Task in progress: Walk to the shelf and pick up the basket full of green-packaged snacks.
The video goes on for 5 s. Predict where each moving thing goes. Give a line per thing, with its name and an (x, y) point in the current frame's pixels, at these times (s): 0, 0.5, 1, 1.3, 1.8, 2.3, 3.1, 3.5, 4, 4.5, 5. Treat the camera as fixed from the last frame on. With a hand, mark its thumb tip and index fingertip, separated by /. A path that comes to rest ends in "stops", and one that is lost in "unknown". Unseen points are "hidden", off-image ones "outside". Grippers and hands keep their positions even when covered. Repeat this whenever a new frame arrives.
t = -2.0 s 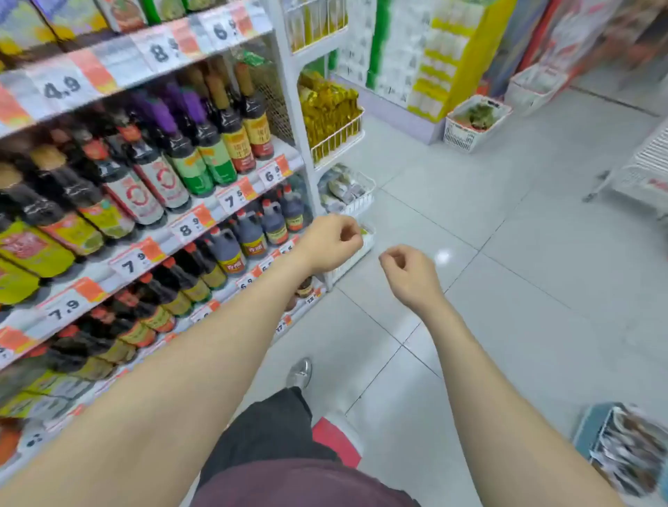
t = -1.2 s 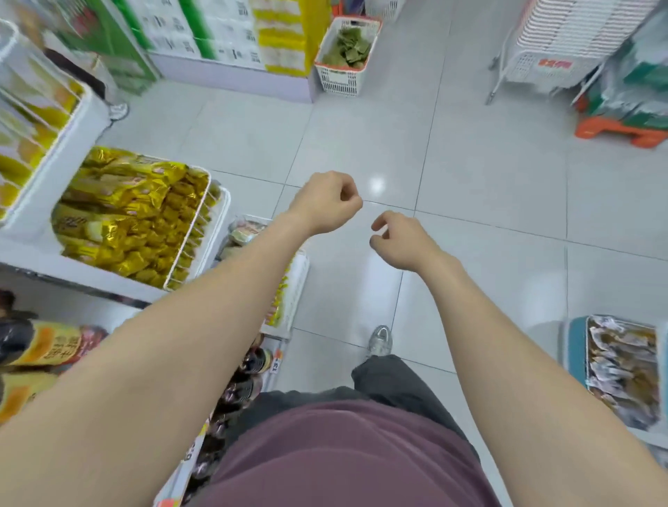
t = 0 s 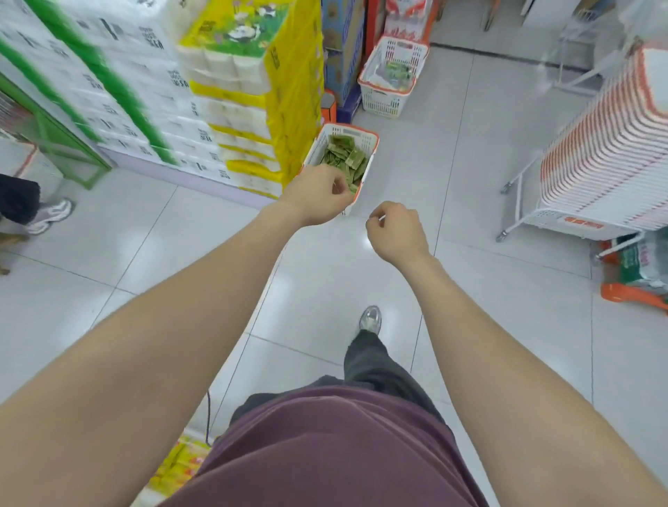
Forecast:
left hand: (345, 194)/(342, 201) (335, 86)/(335, 90) (320, 48)/(318, 56) (324, 71)/(323, 81) (335, 137)/(331, 146) (342, 148)/(336, 149) (332, 182)/(315, 189) (324, 183)/(317, 193) (338, 153)/(328, 148) (327, 141)/(334, 140) (319, 147)/(330, 148)
right hand: (378, 220)/(372, 223) (366, 114)/(363, 125) (347, 74)/(347, 79) (341, 93)/(341, 93) (341, 133)/(344, 124) (346, 133)/(348, 118) (334, 161)/(331, 158) (339, 142)/(337, 135) (347, 120)/(347, 119) (337, 139)/(340, 153) (339, 140)/(341, 153)

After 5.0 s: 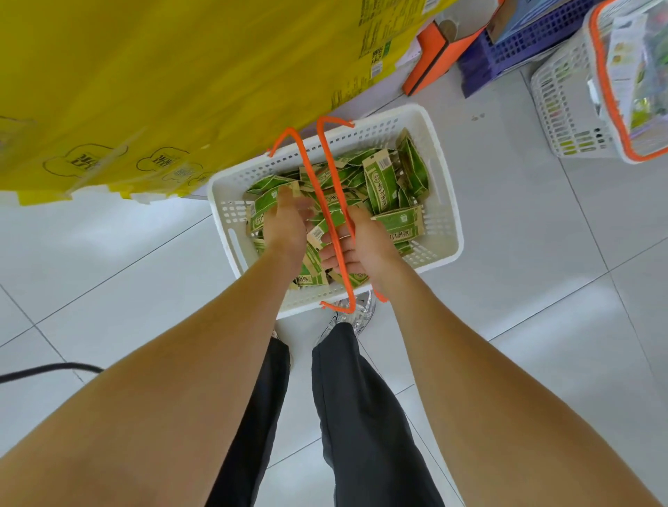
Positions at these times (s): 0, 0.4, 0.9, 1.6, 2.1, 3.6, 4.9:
white shopping basket with orange handles: (336, 209) (326, 230) (323, 225) (320, 236) (317, 244) (347, 322) outside
left hand: (285, 189)/(317, 206) (325, 208)/(347, 225) (367, 228)/(360, 224) (311, 235)/(307, 228) (209, 250)/(206, 239) (206, 216)/(169, 230) unknown
right hand: (352, 211)/(325, 247) (372, 220)/(380, 216) (429, 234)/(452, 213) (394, 233)/(437, 234) (387, 251)/(432, 243) (496, 393)/(511, 426) unknown

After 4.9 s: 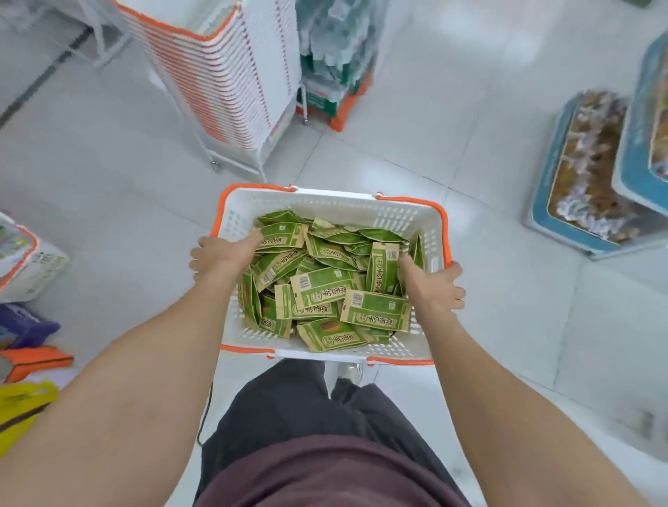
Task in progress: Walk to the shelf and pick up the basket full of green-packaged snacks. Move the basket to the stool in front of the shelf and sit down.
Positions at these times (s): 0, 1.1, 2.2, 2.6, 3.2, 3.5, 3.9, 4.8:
white shopping basket with orange handles: (332, 276) outside outside outside outside outside outside outside
left hand: (263, 229)/(211, 249) outside outside outside outside outside outside outside
right hand: (403, 256)/(451, 268) outside outside outside outside outside outside outside

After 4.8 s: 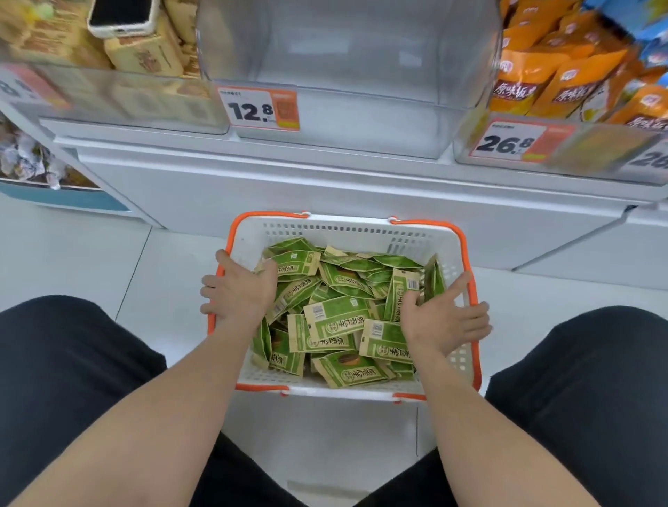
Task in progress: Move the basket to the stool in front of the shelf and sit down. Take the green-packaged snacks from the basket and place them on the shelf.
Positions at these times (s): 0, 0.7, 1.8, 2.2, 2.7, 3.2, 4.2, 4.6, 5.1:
white shopping basket with orange handles: (344, 307) (311, 279) stops
green sunflower seed packet: (350, 370) (350, 370) (350, 370) (317, 374) (324, 314) (341, 263) (336, 78) (306, 6) outside
left hand: (270, 260)/(225, 261) (317, 323)/(317, 281) (316, 340)/(302, 342) (299, 380)/(325, 349) (333, 296)/(319, 290) (324, 241)/(325, 247) (260, 98)/(253, 49) (246, 46)/(253, 40) (241, 52)/(240, 77)
right hand: (415, 294)/(469, 280) (354, 340)/(352, 293) (333, 388)/(332, 354) (331, 397)/(325, 341) (343, 317)/(349, 251) (337, 266)/(349, 231) (335, 37)/(355, 56) (316, 1)/outside outside

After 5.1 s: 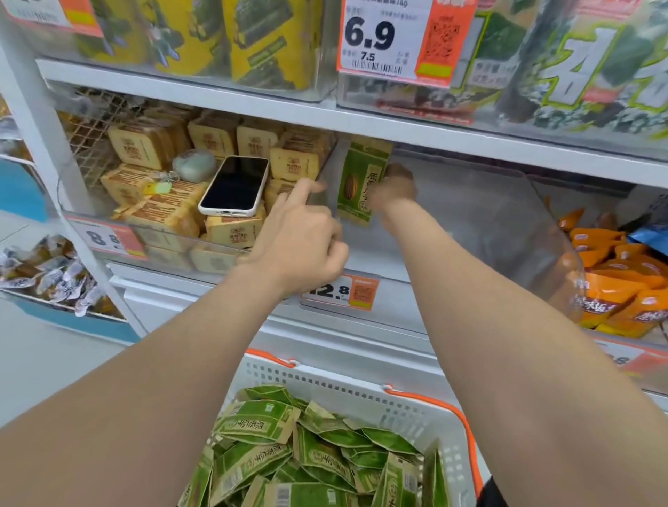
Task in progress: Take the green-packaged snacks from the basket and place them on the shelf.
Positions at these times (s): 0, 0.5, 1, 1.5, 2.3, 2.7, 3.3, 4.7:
green sunflower seed packet: (362, 180) (356, 176) (356, 173) (355, 175) (355, 165) stops
green sunflower seed packet: outside outside outside outside outside outside outside (421, 444)
left hand: (331, 242)/(320, 257) (330, 241)/(320, 259) (329, 240)/(319, 259) (332, 238)/(324, 254) (347, 455)/(341, 444) (313, 483)/(303, 483) (328, 488)/(328, 488) (364, 304)/(371, 319)
right hand: (374, 189)/(375, 182) (356, 204)/(343, 183) (348, 208)/(347, 180) (362, 214)/(358, 199) (423, 459)/(418, 462) outside outside (407, 299)/(424, 286)

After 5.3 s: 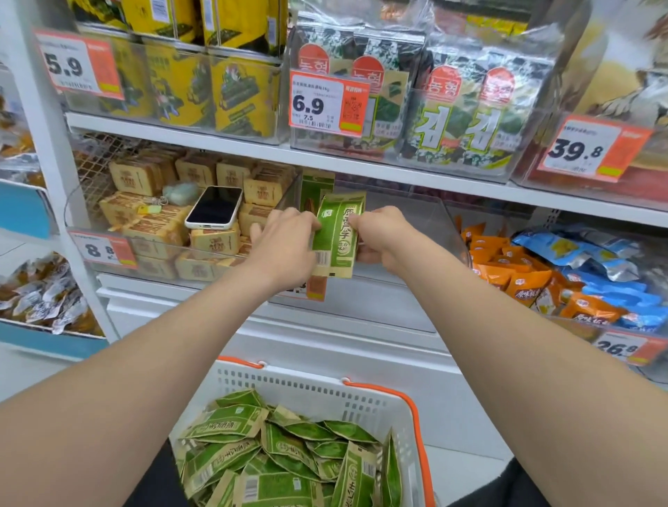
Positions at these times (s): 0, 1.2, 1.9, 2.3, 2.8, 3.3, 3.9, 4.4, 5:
green sunflower seed packet: (337, 234) (309, 216) (313, 205) stops
green sunflower seed packet: (390, 470) (390, 470) (390, 470) (390, 470) (390, 470) (390, 470) (390, 470) (378, 501) (338, 450)
left hand: (299, 248)/(319, 221) (281, 240)/(286, 214) (295, 243)/(283, 210) (297, 243)/(284, 213) (297, 241)/(284, 215) (321, 265)/(308, 277) (330, 421)/(322, 418) (328, 424)/(322, 424) (313, 413)/(330, 407)
right hand: (351, 222)/(353, 223) (281, 227)/(321, 207) (324, 214)/(347, 197) (310, 234)/(307, 215) (311, 234)/(308, 204) (340, 254)/(339, 259) (375, 435)/(369, 431) (384, 474)/(376, 468) (353, 439)/(349, 433)

